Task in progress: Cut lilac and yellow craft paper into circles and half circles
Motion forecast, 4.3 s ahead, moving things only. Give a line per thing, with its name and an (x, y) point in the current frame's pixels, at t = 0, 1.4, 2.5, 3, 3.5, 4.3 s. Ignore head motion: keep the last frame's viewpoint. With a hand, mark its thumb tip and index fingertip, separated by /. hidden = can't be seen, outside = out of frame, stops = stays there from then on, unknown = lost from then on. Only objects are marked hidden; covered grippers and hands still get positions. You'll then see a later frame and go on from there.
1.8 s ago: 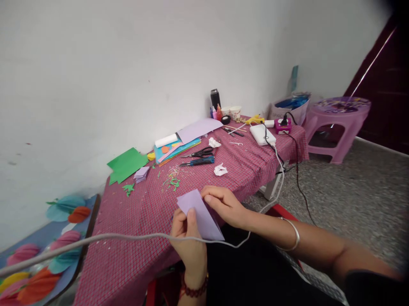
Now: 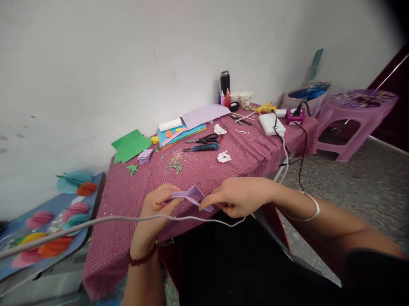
black-handled scissors: (204, 140) (204, 140) (194, 129) (184, 187) (189, 187) (190, 203)
lilac paper piece: (190, 197) (162, 202) (127, 198) (143, 170) (148, 183) (147, 192)
left hand: (184, 198)/(186, 202) (149, 207)/(150, 211) (120, 215)/(118, 214) (138, 185)/(138, 181) (145, 199)/(145, 194) (143, 206)/(143, 203)
right hand: (228, 208)/(201, 211) (200, 164)/(191, 159) (199, 132)/(200, 126) (199, 185)/(180, 186) (201, 196)/(190, 194) (208, 200)/(191, 209)

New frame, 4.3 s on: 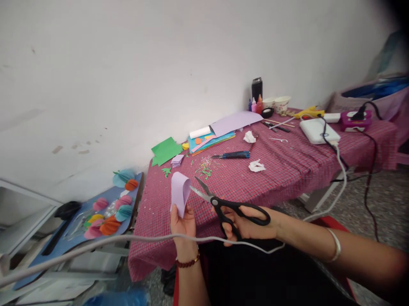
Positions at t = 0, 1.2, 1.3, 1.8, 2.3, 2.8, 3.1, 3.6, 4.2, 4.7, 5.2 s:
black-handled scissors: (224, 207) (226, 201) (226, 197) (222, 195) (229, 172) (233, 176) stops
lilac paper piece: (180, 192) (194, 195) (194, 195) (194, 197) (190, 193) (202, 188) (206, 192) (202, 193) (214, 230) (217, 220) (224, 223)
lilac paper strip: hidden hidden hidden hidden hidden hidden hidden (193, 203) (202, 199) stops
left hand: (176, 205)/(176, 202) (188, 203)/(186, 203) (188, 205)/(186, 204) (187, 205)/(185, 204) (185, 204)/(182, 203) (197, 206)/(194, 205) (199, 210)/(197, 207) (191, 209)/(192, 208) (204, 206)/(211, 199) (214, 214)/(214, 207) (219, 218)/(220, 211)
right hand: (243, 208)/(224, 214) (242, 199)/(220, 207) (242, 195)/(221, 204) (237, 194)/(222, 203) (237, 177)/(229, 170) (225, 187)/(217, 173) (222, 187)/(214, 183) (222, 192)/(218, 195) (229, 250)/(222, 253) (231, 242)/(221, 245) (222, 221)/(219, 221)

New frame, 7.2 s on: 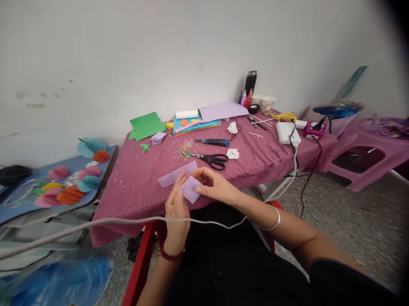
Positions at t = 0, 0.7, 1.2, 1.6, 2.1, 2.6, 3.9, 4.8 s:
black-handled scissors: (211, 160) (211, 160) (209, 160) (203, 163) (206, 198) (205, 201) (207, 194) (216, 158)
lilac paper piece: (190, 189) (195, 194) (173, 182) (164, 181) (165, 181) (174, 182) (184, 185) (132, 162)
left hand: (181, 187)/(187, 177) (193, 196)/(192, 200) (171, 189)/(169, 186) (167, 189)/(165, 187) (168, 190)/(166, 188) (176, 190)/(173, 188) (185, 191)/(181, 190) (136, 170)/(135, 174)
right hand: (194, 191)/(192, 178) (198, 188)/(199, 190) (215, 166)/(214, 158) (213, 182)/(201, 165) (219, 226)/(196, 201) (220, 208)/(200, 211) (223, 194)/(203, 199) (222, 165)/(217, 157)

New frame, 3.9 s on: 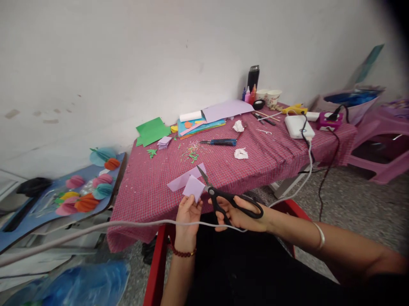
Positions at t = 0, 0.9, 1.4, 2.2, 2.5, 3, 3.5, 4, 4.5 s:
black-handled scissors: (219, 197) (224, 159) (223, 160) (237, 157) stops
lilac paper piece: (194, 188) (141, 169) (165, 140) stops
lilac paper strip: (183, 179) (183, 179) (183, 179) (202, 159) (222, 170) (221, 186) (222, 189) (221, 190) (205, 179)
left hand: (195, 194)/(191, 194) (145, 176)/(145, 180) (155, 143)/(159, 142) (189, 175)/(190, 174) (212, 188)/(215, 190) (216, 176)/(218, 178) (218, 179)/(217, 183) (216, 177)/(213, 182) (201, 168)/(195, 166)
right hand: (235, 197)/(215, 203) (231, 166)/(225, 157) (230, 165)/(225, 158) (229, 157)/(217, 161) (215, 173)/(211, 164) (212, 188)/(211, 200) (214, 195)/(213, 204) (217, 196)/(212, 201) (217, 178)/(217, 172)

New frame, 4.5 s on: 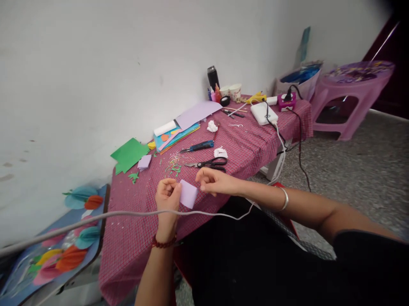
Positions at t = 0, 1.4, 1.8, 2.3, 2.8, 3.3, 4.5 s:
black-handled scissors: (208, 164) (208, 164) (208, 164) (208, 164) (208, 164) (204, 167) (196, 206)
lilac paper strip: (188, 194) (195, 184) (190, 177) (205, 177) (200, 187) (162, 201) (165, 209)
left hand: (182, 183)/(175, 182) (176, 179)/(197, 190) (190, 185)/(189, 187) (209, 189)/(206, 187) (202, 195)/(201, 193) (164, 210)/(164, 209) (163, 219)/(162, 208)
right hand: (198, 190)/(198, 182) (202, 177)/(196, 181) (202, 181)/(194, 153) (201, 187)/(186, 169) (195, 182)/(192, 180) (214, 170)/(209, 165) (213, 198)/(198, 210)

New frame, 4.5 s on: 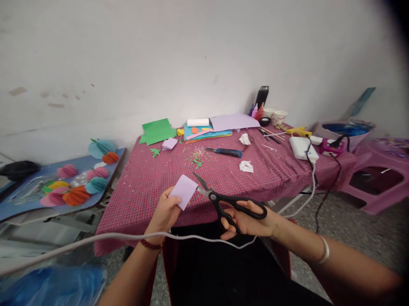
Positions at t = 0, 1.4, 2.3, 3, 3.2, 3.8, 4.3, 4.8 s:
black-handled scissors: (222, 201) (262, 161) (265, 163) stops
lilac paper strip: (184, 191) (189, 193) (205, 197) (203, 205) (207, 204) (213, 202) (219, 198) (219, 198)
left hand: (183, 199)/(184, 189) (191, 194)/(189, 190) (208, 209)/(207, 202) (204, 197)/(205, 198) (205, 192)/(211, 192) (211, 189)/(216, 192) (203, 191)/(207, 205) (204, 199)/(207, 212)
right hand: (244, 201)/(220, 206) (267, 166)/(262, 159) (206, 212)/(197, 183) (207, 216)/(196, 188) (212, 211)/(197, 186) (220, 209)/(207, 185) (223, 196)/(219, 197) (216, 204)/(214, 201)

